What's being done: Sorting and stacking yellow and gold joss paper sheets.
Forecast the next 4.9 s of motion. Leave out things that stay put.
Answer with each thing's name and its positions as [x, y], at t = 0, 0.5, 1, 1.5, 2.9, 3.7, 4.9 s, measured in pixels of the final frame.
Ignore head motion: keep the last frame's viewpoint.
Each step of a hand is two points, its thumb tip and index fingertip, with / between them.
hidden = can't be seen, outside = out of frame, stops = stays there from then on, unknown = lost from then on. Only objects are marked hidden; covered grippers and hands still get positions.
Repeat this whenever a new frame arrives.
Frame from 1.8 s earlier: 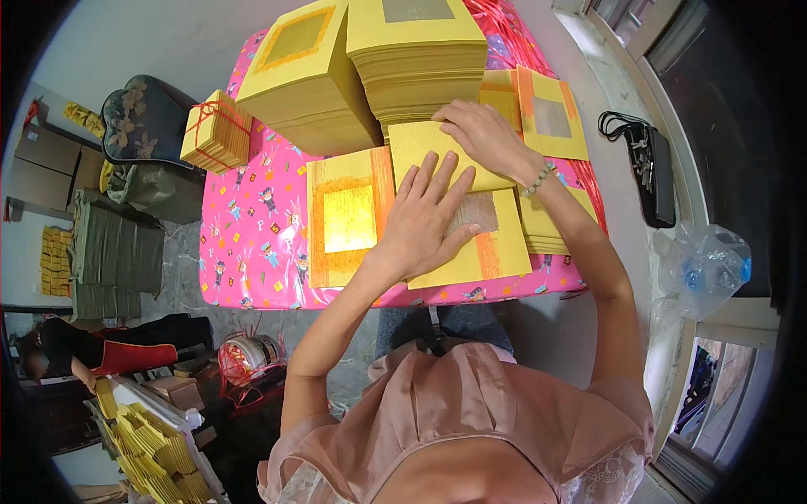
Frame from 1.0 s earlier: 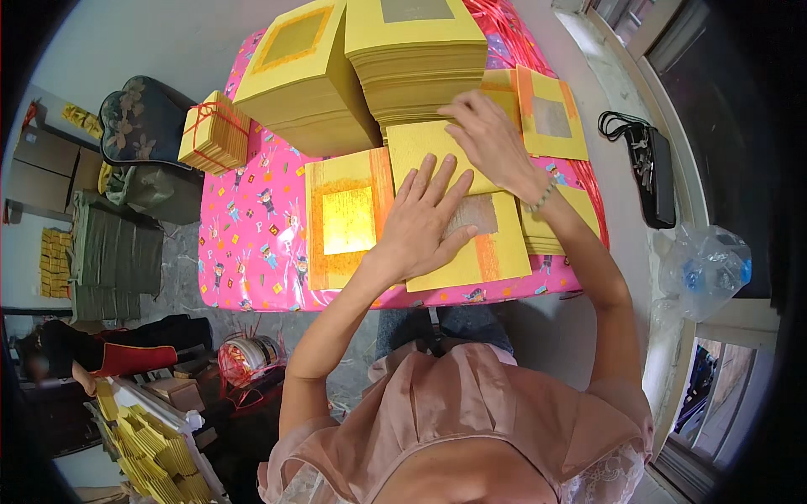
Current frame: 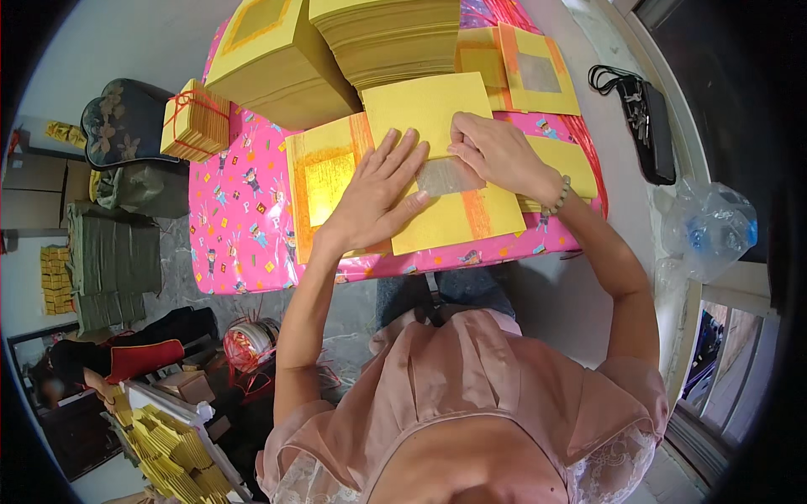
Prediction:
yellow joss paper sheaf with silver foil: [426, 117] [427, 119] [426, 106] [509, 113] [538, 161] [563, 162] [563, 162]
yellow joss paper sheaf with silver foil: [445, 178] [445, 178] [445, 178] [445, 178] [445, 178] [447, 161] [439, 144]
left hand: [423, 196]/[424, 144] [423, 191]/[420, 144] [407, 146]/[420, 124] [479, 145]/[500, 126] [478, 227]/[483, 209] [446, 236]/[443, 221] [442, 198]/[444, 174]
right hand: [453, 146]/[464, 138] [452, 153]/[455, 131] [452, 145]/[449, 126] [545, 119]/[541, 101] [568, 178]/[583, 158] [503, 230]/[504, 211] [491, 176]/[487, 157]

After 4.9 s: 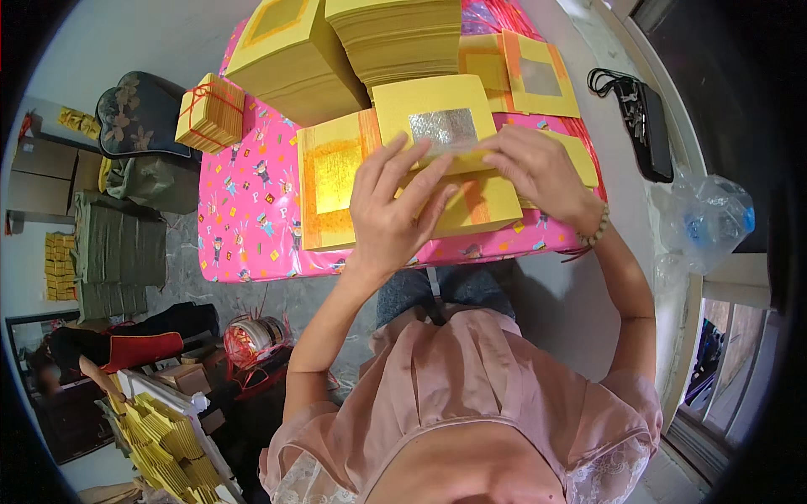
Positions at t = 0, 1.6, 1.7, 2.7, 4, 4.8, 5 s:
yellow joss paper sheaf with silver foil: [440, 130] [427, 99] [426, 99] [429, 94] [489, 93] [566, 160] [563, 165]
left hand: [443, 182]/[445, 157] [467, 182]/[453, 125] [467, 182]/[452, 126] [464, 185]/[451, 134] [429, 116]/[452, 93] [521, 180]/[536, 156] [519, 187]/[532, 160]
right hand: [489, 163]/[486, 147] [427, 90]/[424, 83] [427, 91]/[424, 83] [465, 141]/[474, 135] [499, 96]/[511, 72] [571, 159]/[576, 146] [568, 164]/[573, 151]

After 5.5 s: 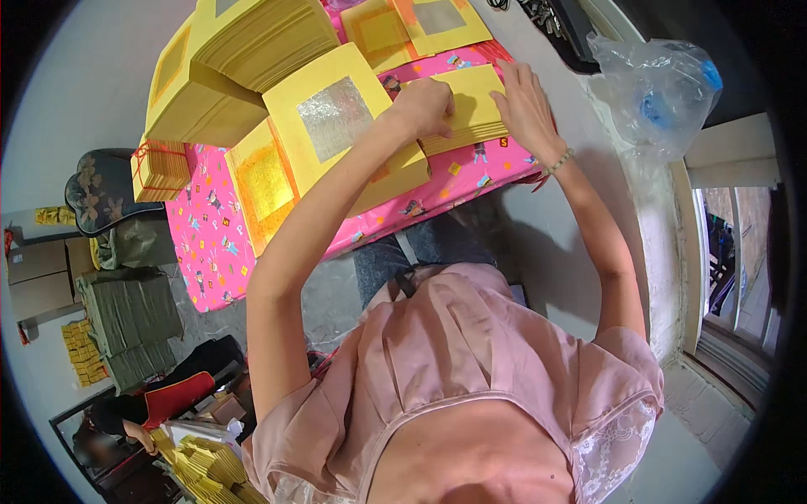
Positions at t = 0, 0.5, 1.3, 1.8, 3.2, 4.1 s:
yellow joss paper sheaf with silver foil: [464, 97] [449, 84] stops
yellow joss paper sheaf with silver foil: [335, 118] [335, 118] [335, 118] [335, 118] [325, 123] [320, 87]
left hand: [447, 135]/[449, 111] [450, 130]/[450, 116] [352, 160]/[348, 138] [360, 195]/[346, 169] [352, 174]/[347, 170] [377, 137]/[344, 88]
right hand: [497, 94]/[501, 65] [459, 118]/[447, 90] [456, 105]/[448, 77] [415, 162]/[409, 137] [411, 157]/[406, 137] [339, 54]/[343, 45]

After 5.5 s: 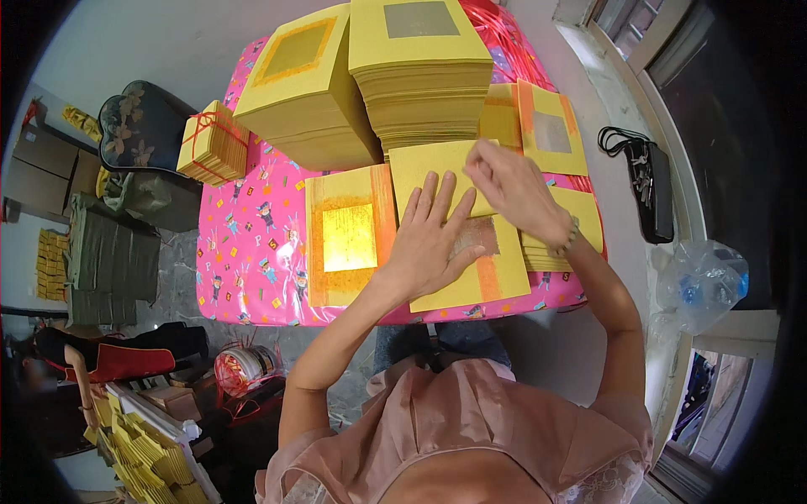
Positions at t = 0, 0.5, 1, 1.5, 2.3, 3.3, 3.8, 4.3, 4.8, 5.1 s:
yellow joss paper sheaf with silver foil: [450, 178] [454, 176] [451, 182] [453, 182] [498, 169] [561, 227] stops
left hand: [479, 250]/[471, 191] [478, 248]/[468, 192] [448, 260]/[448, 205] [444, 256]/[448, 204] [457, 186]/[480, 166] [523, 251]/[539, 233] [530, 251]/[537, 238] [491, 252]/[504, 234] [322, 297]/[321, 282] [337, 301]/[327, 281]
right hand: [474, 164]/[478, 158] [477, 213]/[486, 206] [471, 213]/[483, 209] [471, 214]/[481, 206] [530, 161]/[534, 141] [574, 223]/[583, 202] [547, 235]/[552, 205] [549, 226]/[552, 202] [557, 196]/[551, 187] [402, 256]/[404, 241]

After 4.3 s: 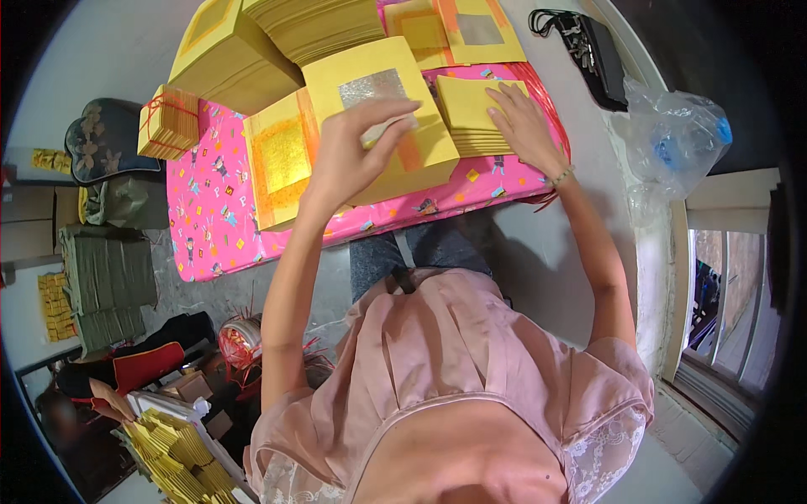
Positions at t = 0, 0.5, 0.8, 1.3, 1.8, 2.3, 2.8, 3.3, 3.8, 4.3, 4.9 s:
left hand: [406, 124]/[416, 104] [271, 219]/[266, 203] [289, 223]/[275, 204] [306, 217]/[296, 200] [301, 211]/[297, 199] [300, 209]/[297, 199] [300, 207]/[296, 201] [297, 204]/[293, 200] [298, 203]/[293, 200] [298, 204]/[294, 200] [292, 197]/[287, 200]
right hand: [492, 113]/[492, 91] [474, 66]/[471, 64] [320, 148]/[323, 137] [357, 199]/[346, 179] [349, 187]/[346, 175] [344, 185]/[346, 173] [341, 185]/[343, 177] [337, 197]/[335, 178] [337, 193]/[337, 177] [336, 189]/[338, 176] [321, 187]/[319, 172]

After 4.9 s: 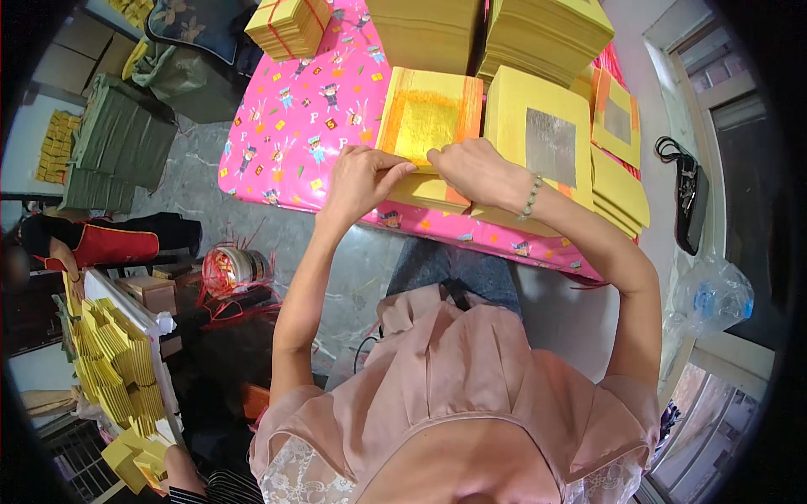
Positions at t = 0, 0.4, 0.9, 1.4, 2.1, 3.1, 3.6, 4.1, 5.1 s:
yellow joss paper sheaf with gold foil: [427, 125] [431, 99] [432, 106] [433, 102] [434, 105] [437, 104] [433, 98] [437, 104] [379, 104]
left hand: [410, 170]/[398, 169] [431, 151]/[435, 107] unknown
right hand: [442, 176]/[448, 162] [457, 89]/[465, 82] [444, 84]/[450, 80] [439, 85]/[434, 78] [442, 87]/[438, 76] [461, 142]/[451, 128] [457, 134]/[455, 128] [448, 140]/[455, 118] [432, 151]/[441, 136]

